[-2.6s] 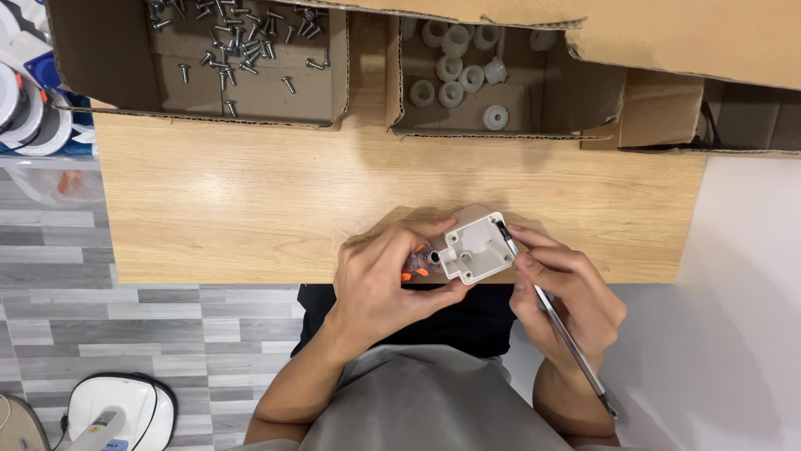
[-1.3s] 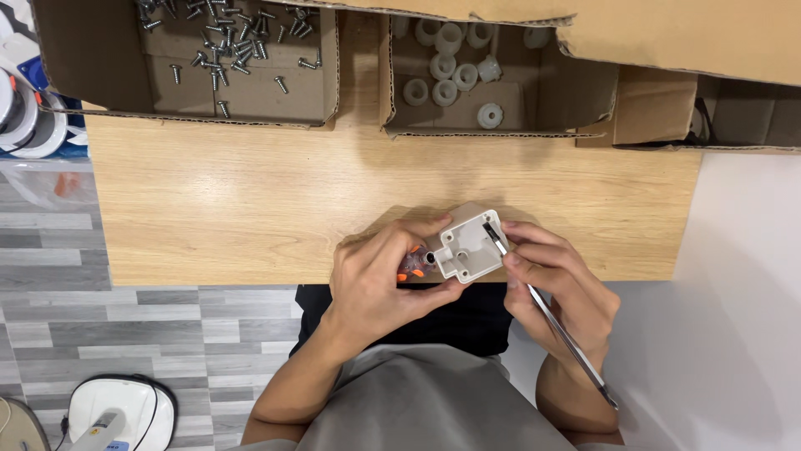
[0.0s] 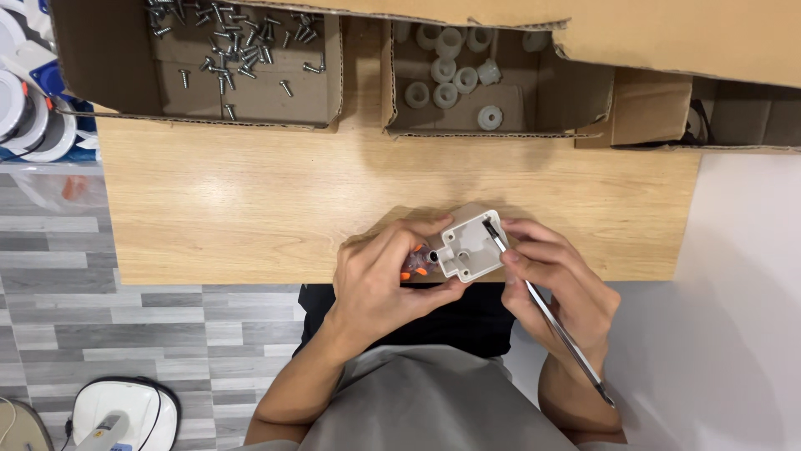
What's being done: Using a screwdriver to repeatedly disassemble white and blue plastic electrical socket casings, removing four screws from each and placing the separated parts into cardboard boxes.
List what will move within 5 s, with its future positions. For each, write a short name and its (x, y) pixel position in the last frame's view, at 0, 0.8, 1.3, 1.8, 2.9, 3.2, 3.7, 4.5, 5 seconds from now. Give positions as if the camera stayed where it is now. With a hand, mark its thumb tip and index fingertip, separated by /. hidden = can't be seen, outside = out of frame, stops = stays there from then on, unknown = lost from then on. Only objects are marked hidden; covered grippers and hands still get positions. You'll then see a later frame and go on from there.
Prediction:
white plastic socket casing: (474, 246) (477, 248) (478, 248) (477, 251) (478, 256) (477, 264) (471, 297) (457, 396) (525, 329)
orange screwdriver handle: (418, 262) (419, 262) (420, 261) (419, 261) (415, 261) (408, 266) (396, 318) (373, 385) (358, 336)
metal screwdriver shaft: (549, 313) (552, 314) (552, 315) (553, 319) (574, 315) (579, 294) (538, 312) (550, 411) (600, 345)
left hand: (460, 267)/(421, 265) (459, 268)/(422, 264) (460, 269)/(423, 264) (459, 270)/(422, 265) (463, 273)/(429, 257) (464, 287)/(424, 271) (456, 324)/(418, 326) (459, 412)/(389, 382) (411, 340)/(380, 330)
right hand: (508, 257)/(501, 261) (508, 257)/(501, 259) (510, 258)/(503, 261) (512, 260)/(504, 263) (530, 269)/(528, 263) (582, 275)/(526, 249) (474, 303)/(519, 303) (461, 408)/(528, 409) (510, 323)/(584, 348)

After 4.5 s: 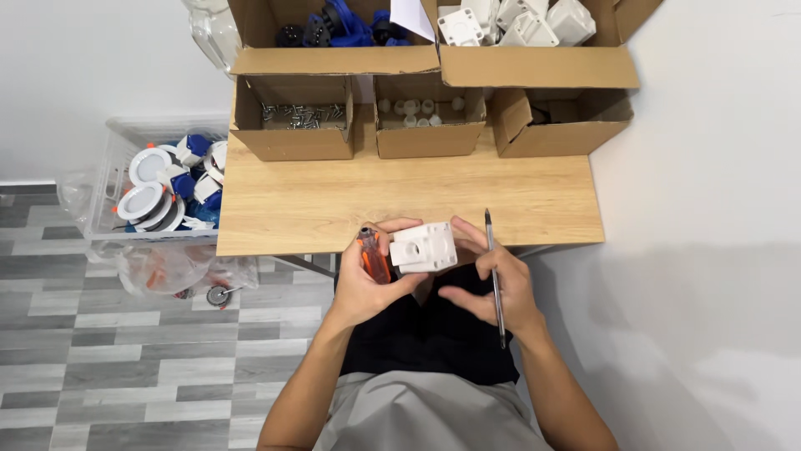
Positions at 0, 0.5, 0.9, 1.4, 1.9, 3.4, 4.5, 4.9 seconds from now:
white plastic socket casing: (423, 248) (453, 199) outside (468, 1) stops
orange screwdriver handle: (374, 256) (367, 252) (414, 332) (399, 301) (391, 193) (399, 218) (405, 227) (401, 214)
metal screwdriver shaft: (496, 278) (510, 219) (547, 39) (548, 103) (478, 198) (493, 196) (484, 213) (477, 199)
left hand: (431, 277)/(384, 257) (402, 255)/(382, 251) (422, 318)/(425, 325) (401, 297)/(416, 300) (403, 190)/(405, 168) (424, 218)/(421, 199) (430, 229)/(428, 214) (426, 216)/(424, 200)
right hand: (437, 289)/(482, 281) (457, 219)/(501, 222) outside/(548, 2) (527, 39)/(491, 44) (449, 187)/(449, 167) (448, 207)/(452, 203) (429, 221)/(433, 219) (467, 196)/(457, 174)

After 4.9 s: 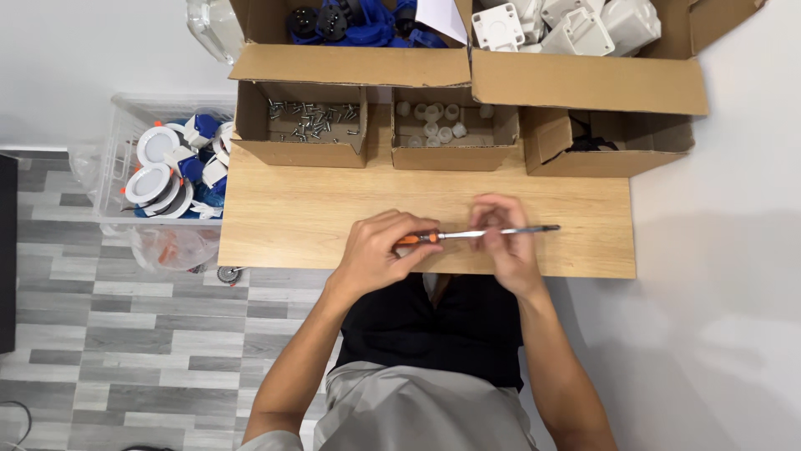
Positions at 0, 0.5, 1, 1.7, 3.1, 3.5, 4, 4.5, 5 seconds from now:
orange screwdriver handle: (413, 238) (399, 239) (387, 243) (387, 243) (387, 243) (387, 241) (372, 187) stops
metal screwdriver shaft: (498, 232) (464, 235) (458, 239) (458, 239) (458, 239) (450, 233) (439, 208) (469, 210) (469, 210)
white and blue socket: hidden hidden hidden hidden (208, 178) (153, 223) (407, 251) (443, 238) (438, 235)
small white plastic cap: hidden hidden hidden hidden hidden (154, 228) (418, 253) (451, 234) (450, 235)
left hand: (440, 247)/(439, 230) (416, 246)/(415, 228) (314, 249)/(304, 221) (272, 188)/(249, 183) (211, 170)/(191, 179) (156, 231)/(121, 209) (430, 275)/(423, 230) (458, 246)/(463, 219) (470, 246)/(453, 229)
right hand: (487, 228)/(478, 198) (516, 214)/(519, 211) (509, 212)/(516, 212) (507, 212)/(508, 212) (497, 211)/(500, 209) (452, 232)/(451, 228) (447, 212)/(442, 206) (449, 264)/(455, 209) (448, 263)/(454, 213)

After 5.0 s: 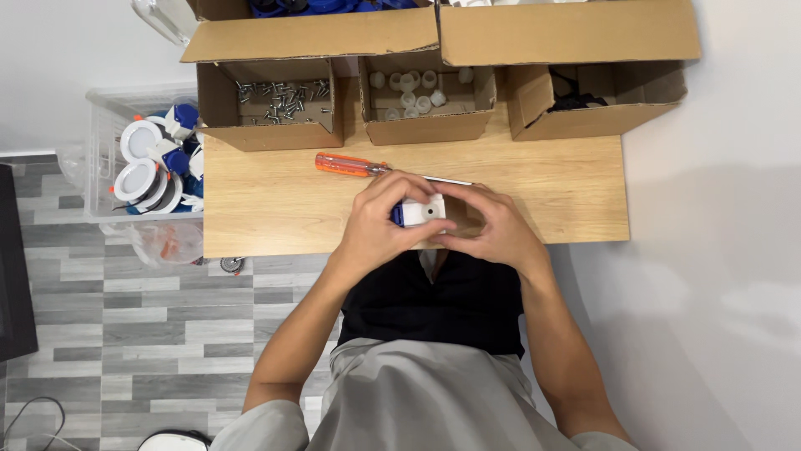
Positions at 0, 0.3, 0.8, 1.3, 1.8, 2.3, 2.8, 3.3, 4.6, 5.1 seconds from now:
white and blue socket: (419, 212) (424, 216) (420, 219) (424, 213) (422, 215) (425, 221) (421, 221) (422, 211) (415, 223) (340, 238)
left hand: (450, 220)/(432, 204) (433, 225)/(447, 223) (438, 224)/(440, 228) (448, 221)/(442, 206) (443, 221)/(439, 212) (427, 226)/(452, 216) (436, 230)/(452, 211) (440, 212)/(441, 192) (401, 254)/(433, 235) (351, 269)/(350, 226)
right hand: (434, 239)/(435, 187) (433, 239)/(435, 187) (433, 240)/(437, 188) (432, 238)/(439, 187) (431, 239)/(434, 186) (430, 240)/(435, 187) (431, 239)/(438, 190) (431, 241)/(438, 188) (436, 233)/(434, 180) (393, 206)/(384, 179)

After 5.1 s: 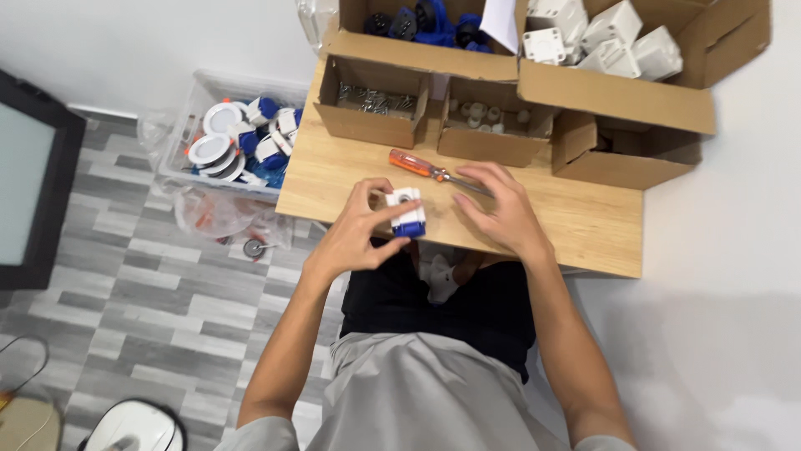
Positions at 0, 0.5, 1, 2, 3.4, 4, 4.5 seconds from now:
orange screwdriver handle: (417, 165) (432, 168) (678, 239) (597, 241) (586, 244) (585, 239) (587, 247)
metal screwdriver shaft: (469, 184) (518, 205) (558, 256) (509, 236) stops
white and blue socket: (405, 213) (392, 198) (450, 185) stops
left hand: (407, 242)/(418, 204) (419, 225)/(399, 183) (472, 208)/(454, 170) (474, 204)/(465, 171) stops
right hand: (456, 196)/(455, 172) (435, 183)/(434, 158) (676, 235)/(708, 220) (602, 233)/(609, 237) (574, 254)/(585, 236) (579, 248)/(586, 231) (575, 257)/(590, 238)

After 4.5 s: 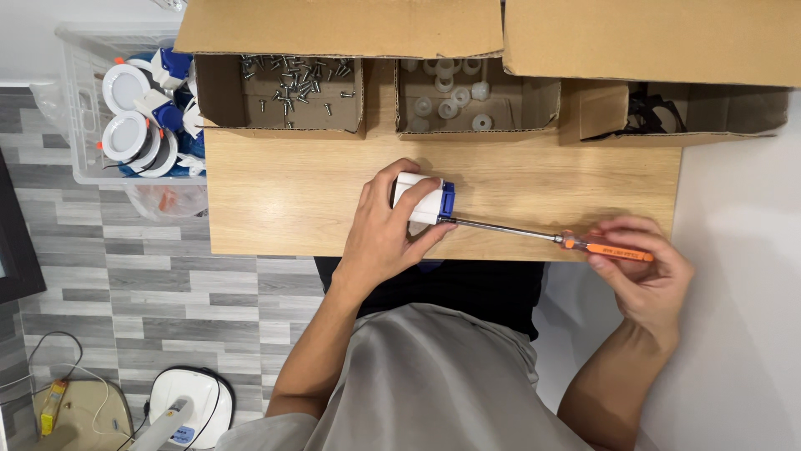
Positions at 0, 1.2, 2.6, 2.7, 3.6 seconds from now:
left hand: (454, 223)/(436, 180) (435, 224)/(436, 180) (436, 225)/(434, 179) (437, 225)/(435, 179) (444, 220)/(434, 179)
right hand: (589, 259)/(610, 237) (612, 257)/(601, 229) (607, 247)/(617, 237) (603, 251)/(620, 238) (601, 263)/(619, 257)

